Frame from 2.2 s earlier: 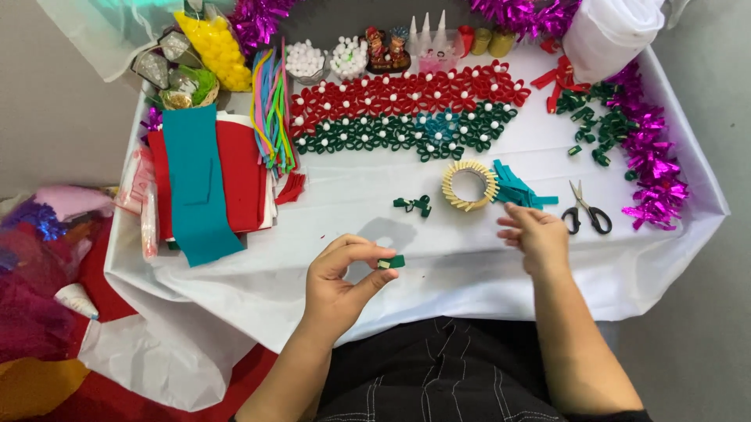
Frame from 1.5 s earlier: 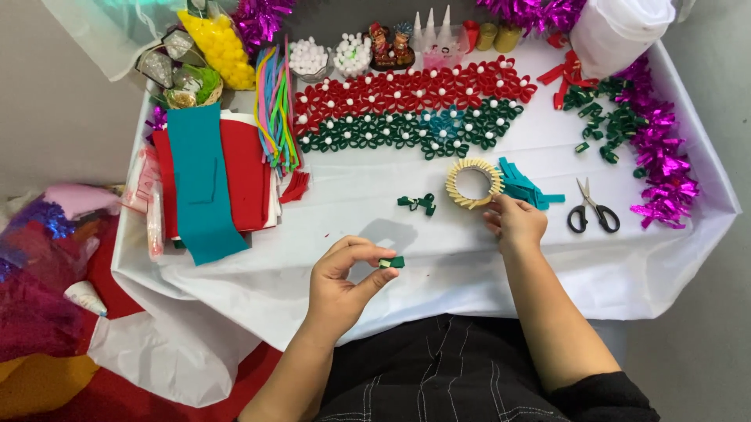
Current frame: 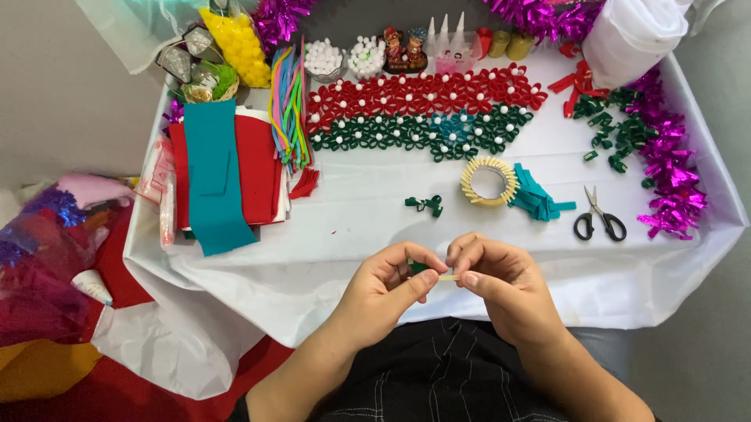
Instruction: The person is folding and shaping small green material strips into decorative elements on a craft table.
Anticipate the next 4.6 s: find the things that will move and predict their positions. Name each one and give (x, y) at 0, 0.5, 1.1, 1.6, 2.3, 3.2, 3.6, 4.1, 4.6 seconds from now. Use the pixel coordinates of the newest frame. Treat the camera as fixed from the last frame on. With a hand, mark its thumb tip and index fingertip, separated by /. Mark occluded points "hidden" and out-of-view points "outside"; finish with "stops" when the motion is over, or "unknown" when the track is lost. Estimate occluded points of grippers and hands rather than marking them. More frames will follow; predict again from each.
green felt loop cluster: (418, 268) (414, 274) (414, 276) (418, 249) (437, 263) (445, 263) (448, 262) (444, 264) (451, 258)
left hand: (432, 274)/(441, 266) (441, 279)/(437, 277) (446, 285)/(440, 284) (423, 262)/(425, 218) (433, 268)/(434, 258) (442, 278)/(443, 265) stops
right hand: (460, 278)/(458, 279) (453, 283)/(449, 283) (447, 286)/(452, 289) (457, 268)/(458, 275) (445, 273)/(447, 277) (450, 272)/(454, 274) (448, 268)/(459, 276) (451, 266)/(456, 273) (445, 268)/(460, 278)

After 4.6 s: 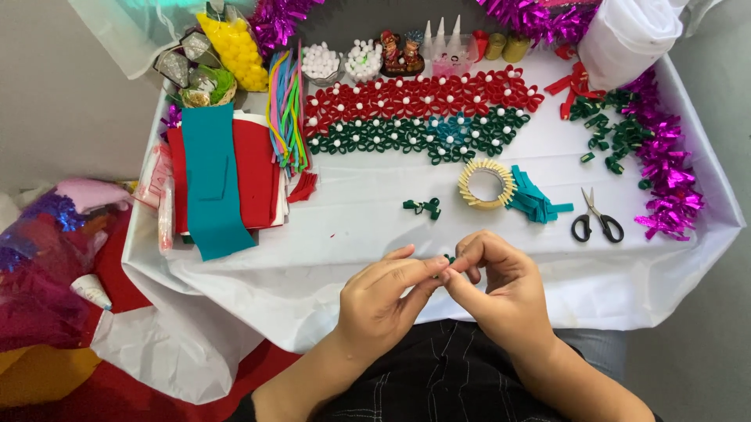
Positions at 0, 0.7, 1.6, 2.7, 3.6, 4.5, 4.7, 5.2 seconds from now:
green felt loop cluster: (448, 261) (451, 266) (397, 253) (417, 256) (439, 279) (444, 278) (442, 274) (440, 267)
small green felt loop: (433, 203) (433, 203) (433, 203) (454, 239) (442, 283) hidden hidden hidden
small cream tape strip: hidden hidden (390, 252) (410, 255) hidden hidden hidden hidden
left hand: (438, 278)/(441, 265) (441, 283)/(440, 277) (392, 263)/(382, 252) (415, 266)/(404, 251) (439, 289)/(429, 278) (438, 292)/(433, 261) (433, 285)/(428, 268) (427, 272)/(425, 265)
right hand: (443, 271)/(458, 281) (447, 273)/(467, 276) (429, 224)/(446, 209) (461, 246)/(457, 226) (451, 292)/(450, 281) (450, 289)/(444, 263) (444, 290)/(452, 249) (434, 282)/(438, 249)

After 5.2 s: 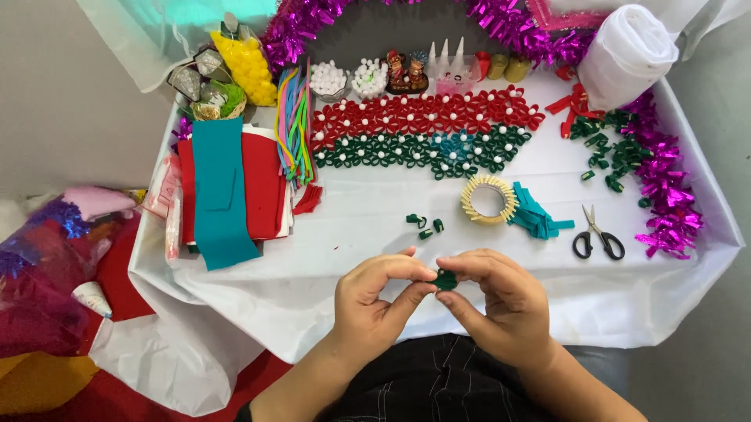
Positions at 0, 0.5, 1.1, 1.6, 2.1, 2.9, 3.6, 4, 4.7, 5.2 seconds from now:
green felt loop cluster: (445, 280) (436, 280) (434, 279) (431, 278) (431, 278) (389, 222) stops
small green felt loop: (438, 225) (438, 225) (438, 225) (438, 225) (438, 225) (438, 225) (438, 225) (438, 225) (445, 233) (434, 266)
small cream tape strip: hidden hidden hidden hidden hidden hidden hidden (480, 218) (466, 200) (447, 229)
left hand: (431, 285)/(430, 277) (430, 290)/(429, 268) (425, 281)/(423, 271) (430, 286)/(430, 264) (431, 283)/(430, 263) (393, 230)/(386, 220) (395, 235)/(387, 223) (395, 234)/(383, 217) (420, 246)/(408, 225) (439, 270)/(429, 253)
right hand: (438, 294)/(443, 262) (436, 294)/(443, 272) (431, 294)/(440, 267) (431, 291)/(441, 275) (435, 286)/(439, 270) (506, 227)/(511, 227) (509, 220)/(509, 223) (481, 220)/(484, 221) (448, 237)/(466, 204) (442, 273)/(450, 235)

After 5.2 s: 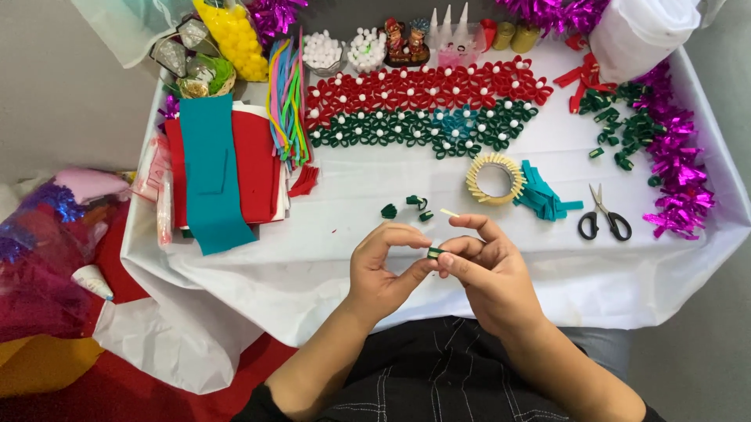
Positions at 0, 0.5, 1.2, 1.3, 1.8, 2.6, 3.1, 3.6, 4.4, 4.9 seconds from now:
small green felt loop: (434, 253) (429, 256) (423, 247) (433, 246) (445, 229) (447, 233) (448, 232) (453, 235) (460, 231) (444, 236)
small cream tape strip: (448, 213) (460, 234) (451, 271) (448, 273) (452, 279) (452, 283) (451, 284) (448, 285) (450, 286) (474, 281)
left hand: (440, 259)/(430, 241) (415, 250)/(423, 251) (405, 259)/(411, 252) (410, 252)/(422, 249) (444, 280)/(438, 237) (446, 283)/(440, 238) (446, 286)/(441, 238) (443, 285)/(444, 239) (448, 288)/(450, 238) (436, 256)/(438, 243)
right hand: (443, 260)/(451, 220) (445, 282)/(468, 248) (461, 273)/(466, 278) (459, 275)/(464, 280) (454, 279)/(459, 284) (457, 284)/(451, 284) (458, 283)/(452, 283) (454, 285)/(450, 285) (453, 288)/(450, 288) (478, 277)/(480, 284)

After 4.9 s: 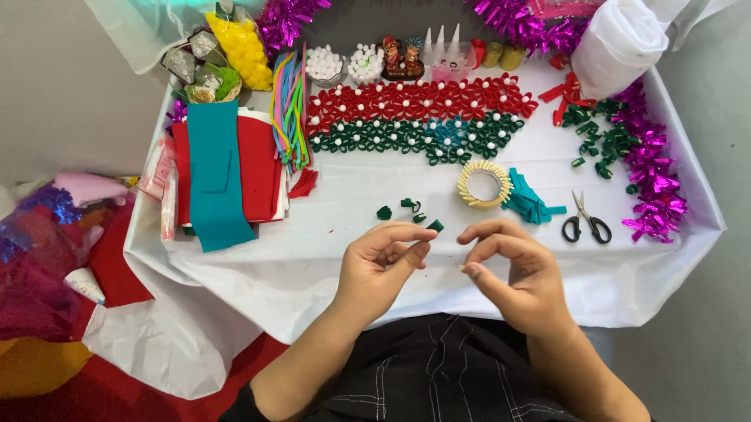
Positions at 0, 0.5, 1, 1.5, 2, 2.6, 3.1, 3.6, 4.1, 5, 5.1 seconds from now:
green felt loop cluster: (384, 213) (384, 213) (384, 213) (384, 213) (384, 213) (384, 213) (384, 213) (390, 222) (402, 257) (421, 264) (424, 261)
small green felt loop: (435, 226) (453, 257) (450, 253) (434, 251) (371, 220) (378, 224) (348, 223) (354, 227) (394, 258) (414, 263) (417, 260)
small green felt loop: (419, 218) (419, 218) (419, 218) (419, 218) (418, 218) (441, 205) (439, 207) (437, 209) stops
small cream tape strip: (462, 267) (449, 263) (414, 247) (387, 235) (366, 225) (373, 229) (343, 228) (349, 232) (394, 258) (414, 263) (417, 259)
left hand: (428, 245)/(430, 233) (445, 271)/(442, 253) (444, 271)/(446, 256) (419, 264)/(422, 251) (359, 233)/(360, 220) (366, 234)/(367, 221) (336, 235)/(338, 225) (343, 237)/(343, 228) (388, 264)/(388, 259) (402, 267)/(410, 259) (405, 272)/(412, 254)
right hand: (466, 264)/(468, 271) (464, 262)/(465, 267) (455, 259)/(459, 265) (438, 250)/(455, 254) (414, 230)/(417, 218) (447, 213)/(446, 203) (390, 229)/(384, 208) (387, 230)/(382, 210) (406, 251)/(402, 252) (421, 262)/(425, 258) (422, 263)/(431, 253)

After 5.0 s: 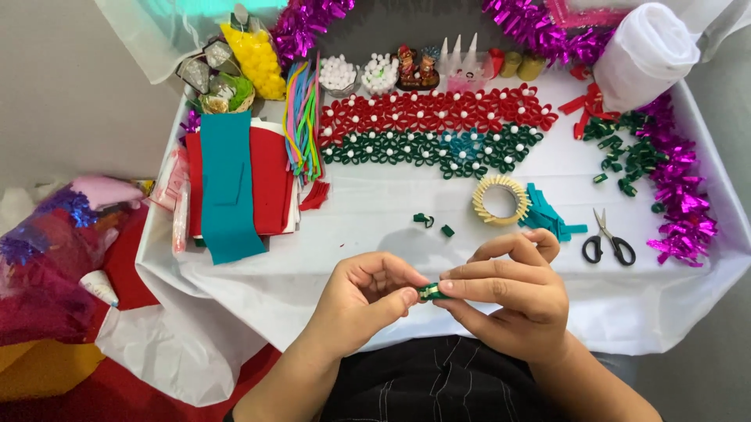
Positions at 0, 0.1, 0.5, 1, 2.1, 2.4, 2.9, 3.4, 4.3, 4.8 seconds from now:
green felt loop cluster: (435, 292) (438, 289) (440, 290) (431, 280) (448, 282) (453, 284) (450, 291) (454, 298) (454, 292) (452, 289)
left hand: (415, 293)/(424, 286) (419, 299)/(427, 281) (429, 285)/(430, 264) (418, 278)/(440, 260) (436, 292)/(430, 272) (431, 293)/(432, 279) (452, 310)/(447, 269) (455, 318)/(446, 288) (454, 305)/(447, 279) (452, 298)/(442, 285)
right hand: (436, 293)/(440, 289) (437, 292)/(446, 284) (441, 304)/(450, 282) (413, 306)/(443, 272) (448, 304)/(462, 262) (461, 298)/(463, 260) (465, 298)/(458, 270) (469, 301)/(455, 281) (464, 301)/(472, 284) (456, 298)/(464, 286)

